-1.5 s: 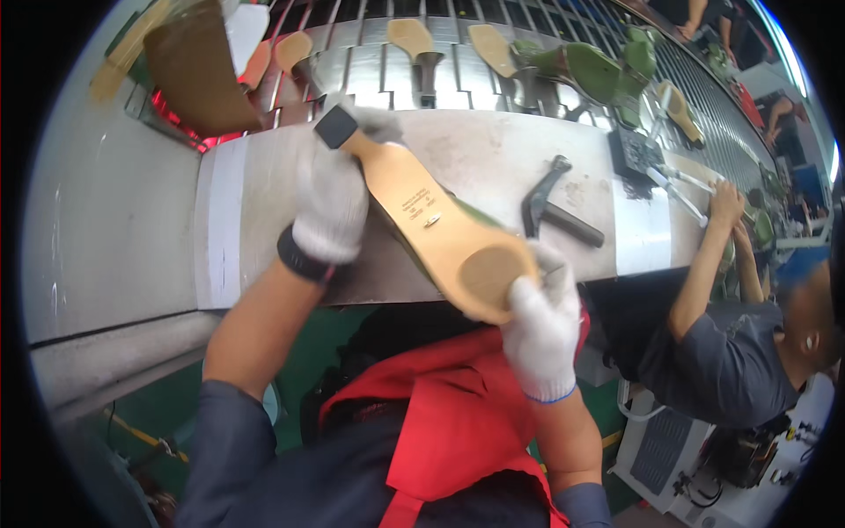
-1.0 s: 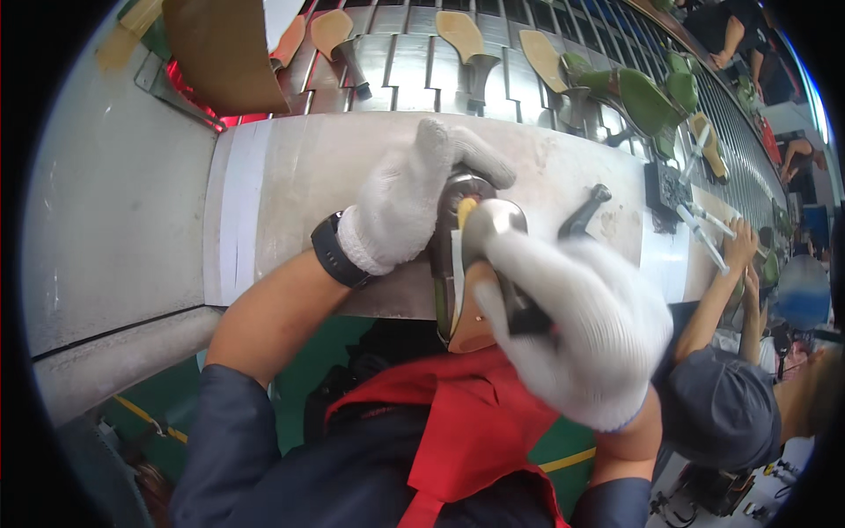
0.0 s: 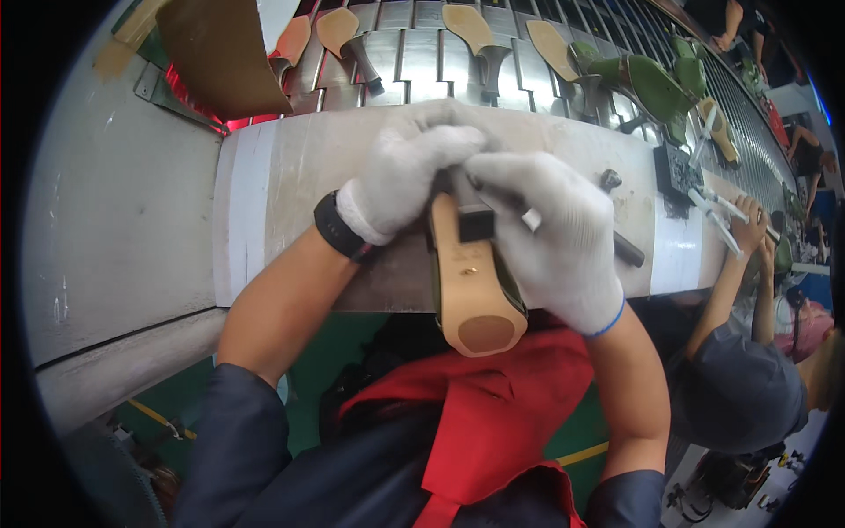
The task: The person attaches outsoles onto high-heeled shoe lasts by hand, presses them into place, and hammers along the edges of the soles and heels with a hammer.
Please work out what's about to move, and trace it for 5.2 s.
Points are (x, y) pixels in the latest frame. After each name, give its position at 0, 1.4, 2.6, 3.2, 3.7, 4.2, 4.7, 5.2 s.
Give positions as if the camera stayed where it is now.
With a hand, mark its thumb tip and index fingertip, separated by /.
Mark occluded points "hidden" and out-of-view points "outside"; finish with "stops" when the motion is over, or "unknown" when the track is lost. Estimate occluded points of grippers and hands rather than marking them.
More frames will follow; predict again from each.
tan outsole with metallic high heel: (469, 264) (532, 258) (521, 266) (456, 282) (455, 301) (449, 320) (496, 275) (509, 268)
green shoe last with metallic and rhinestone upper: (442, 257) (491, 271) (486, 264) (466, 223) (454, 239) (455, 238) (496, 228) (497, 237)
dark cobbler's hammer: (617, 231) (617, 231) (617, 231) (617, 231) (617, 231) (617, 231) (578, 228) (617, 242)
left hand: (467, 134)/(490, 142) (542, 140)/(548, 154) (514, 184)/(508, 142) (438, 308)/(439, 235) (446, 316)/(443, 257) (447, 307)/(448, 256) (478, 277)/(508, 175) (482, 273)/(530, 174)
right hand: (489, 199)/(483, 164) (515, 227)/(529, 200) (504, 223)/(506, 184) (490, 262)/(477, 181) (488, 267)/(473, 192) (475, 286)/(467, 202) (593, 239)/(590, 203) (606, 239)/(568, 220)

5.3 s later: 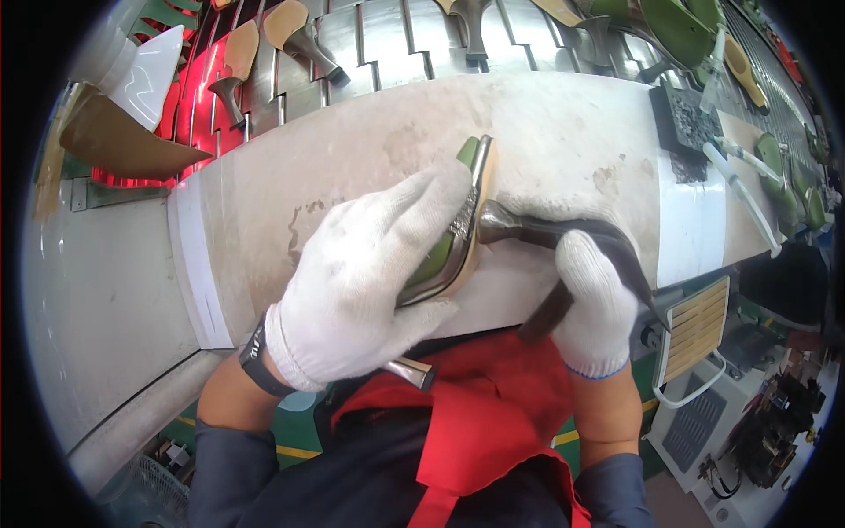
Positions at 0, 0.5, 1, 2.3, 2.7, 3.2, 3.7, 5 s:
tan outsole with metallic high heel: (453, 281) (433, 308) (423, 315) (400, 315) (415, 300) (420, 291) (445, 279) (447, 354)
green shoe last with metallic and rhinestone upper: (429, 253) (436, 250) (445, 251) (416, 252) (422, 253) (411, 248) (439, 227) (394, 360)
dark cobbler's hammer: (577, 240) (584, 233) (580, 132) (450, 396) (436, 390) (428, 397) (592, 235) outside
left hand: (420, 296)/(454, 174) (432, 296)/(446, 170) (429, 310)/(440, 167) (401, 333)/(390, 209) (408, 328)/(389, 210) (394, 304)/(382, 199) (454, 256)/(445, 162) (481, 358)/(468, 253)
right hand: (552, 243)/(519, 215) (532, 259)/(527, 207) (542, 158)/(536, 127) (451, 349)/(435, 321) (425, 365)/(414, 330) (400, 354)/(379, 333) (509, 252)/(502, 220) outside

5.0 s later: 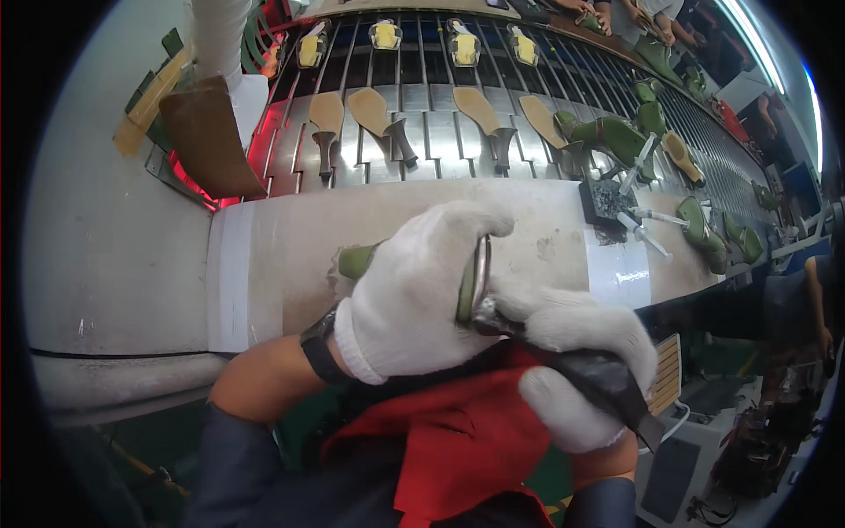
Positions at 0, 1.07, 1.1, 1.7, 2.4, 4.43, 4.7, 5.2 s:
tan outsole with metallic high heel: (483, 277) (404, 276) (403, 275) (400, 267) (402, 269) (397, 279) stops
green shoe last with metallic and rhinestone upper: (456, 284) (369, 283) (368, 282) (370, 281) (370, 282) (381, 309) stops
dark cobbler's hammer: (581, 370) (503, 357) (506, 353) (517, 366) (536, 388) (464, 240) (474, 252) (458, 232)
left hand: (494, 295)/(500, 217) (408, 329)/(402, 296) (412, 335)/(400, 297) (404, 332)/(409, 305) (403, 331)/(405, 303) (374, 346)/(364, 219) (376, 348)/(365, 223) (371, 335)/(363, 217)
right hand: (538, 373)/(564, 315) (464, 362)/(466, 333) (466, 359)/(469, 328) (450, 358)/(442, 331) (480, 392)/(485, 346) (419, 196)/(428, 201) (420, 205)/(429, 208) (417, 172)/(410, 196)

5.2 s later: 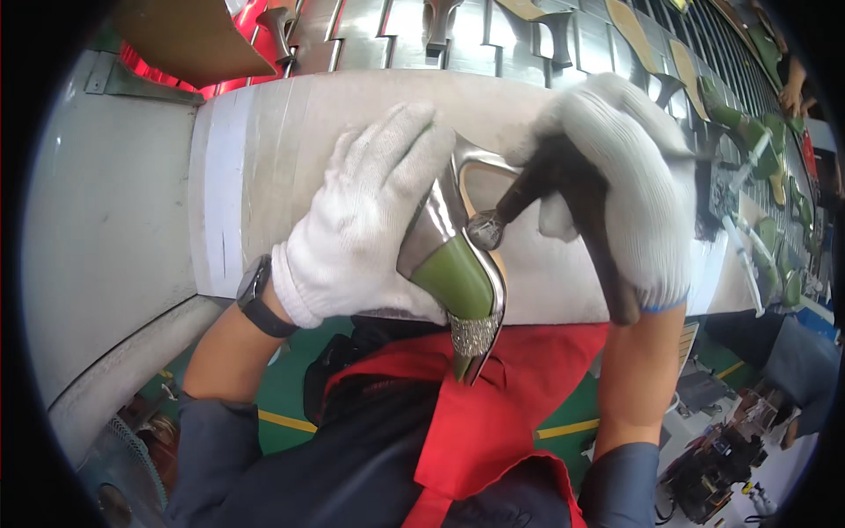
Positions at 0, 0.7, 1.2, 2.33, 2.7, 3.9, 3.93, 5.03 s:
tan outsole with metallic high heel: (478, 218) (495, 251) (503, 245) (413, 44) stops
green shoe last with metallic and rhinestone upper: (442, 257) (454, 262) (456, 237) outside stops
dark cobbler's hammer: (570, 174) (599, 282) (599, 266) (607, 188) stops
tan outsole with metallic high heel: (689, 82) (689, 82) (689, 82) (713, 83) (672, 83) (596, 281) (586, 93) (504, 118)
green shoe last with metallic and rhinestone upper: hidden hidden outside outside outside (474, 79) (475, 121) (368, 107)
left hand: (426, 288)/(454, 131) (448, 291)/(508, 240) (458, 287)/(506, 204) (550, 179)/(545, 166) (535, 185)/(538, 168) (518, 160)/(553, 104) (508, 169)/(549, 120) (257, 53)/(340, 28)
right hand: (576, 93)/(541, 119) (645, 279)/(605, 263) (600, 260)/(624, 217) (690, 62)/(688, 59) (688, 57)/(689, 62) (675, 119)/(643, 73) (634, 194)/(602, 110) (497, 129)/(480, 165)

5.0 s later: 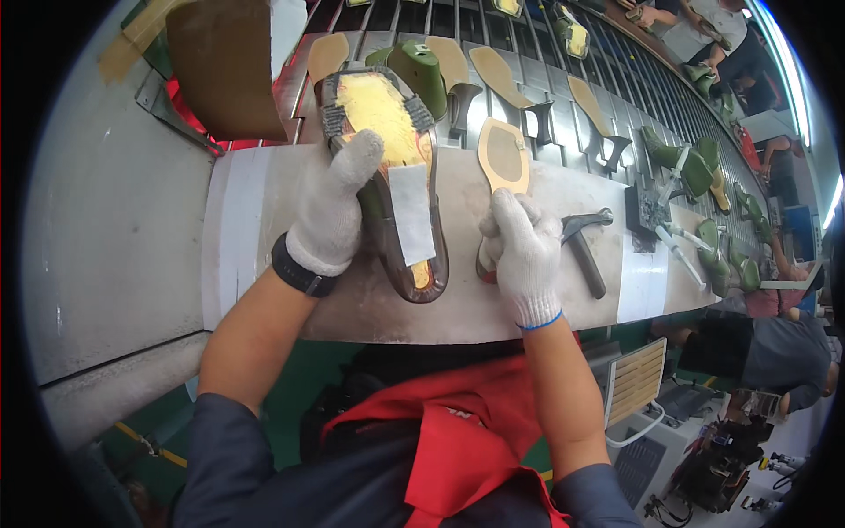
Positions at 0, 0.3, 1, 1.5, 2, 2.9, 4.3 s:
tan outsole with metallic high heel: (503, 185) (518, 200) (543, 363) (515, 429) (490, 417) (492, 421) (549, 323)
green shoe last with metallic and rhinestone upper: (391, 178) (372, 182) (434, 202) (438, 256) (433, 283) (473, 285) (483, 290)
left hand: (358, 120)/(396, 113) (338, 140)/(385, 129) (441, 177)/(464, 114) (514, 324)/(528, 239) (501, 425)/(533, 284) (478, 385)/(536, 292) (554, 211)/(584, 188)
right hand: (500, 193)/(488, 220) (492, 250)/(512, 232) (525, 357)/(509, 344) (510, 392)/(465, 381) (497, 397)/(451, 389) (494, 404)/(453, 401) (579, 307)/(525, 274)

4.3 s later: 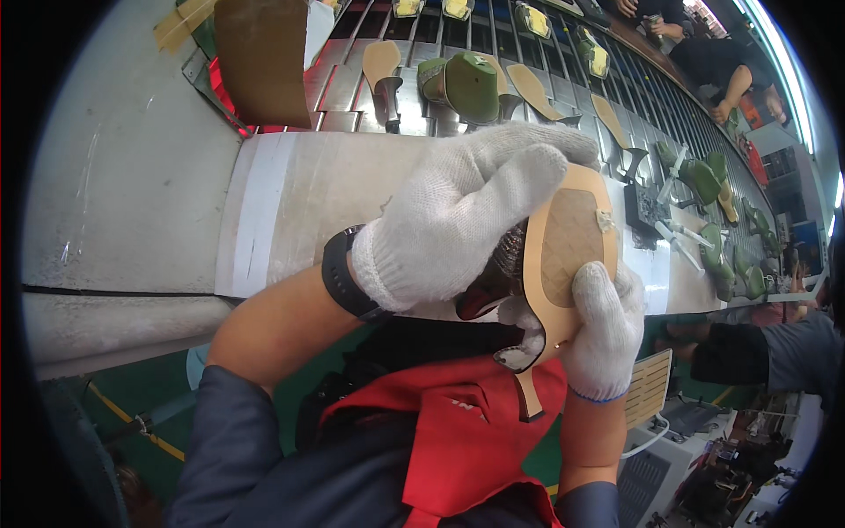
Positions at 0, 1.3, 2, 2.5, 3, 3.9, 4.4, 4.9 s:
tan outsole with metallic high heel: (561, 284) (393, 338) (348, 284) (383, 263) (494, 249) (413, 249) (400, 247) (413, 274)
green shoe last with metallic and rhinestone upper: (499, 271) (442, 278) (401, 250) (427, 232) (455, 263) (394, 246) (382, 254) (440, 277)
left hand: (561, 159)/(585, 156) (406, 237)/(397, 233) (310, 153)/(323, 162) (369, 140)/(374, 148) (369, 196)/(384, 182) (362, 134)/(448, 185) (373, 135)/(441, 188) (418, 146)/(431, 163)
right hand: (587, 256)/(540, 235) (403, 364)/(418, 354) (388, 323)/(402, 308) (413, 296)/(460, 267) (571, 271)/(561, 240) (433, 274)/(433, 223) (425, 269)/(417, 214) (457, 200)/(458, 205)

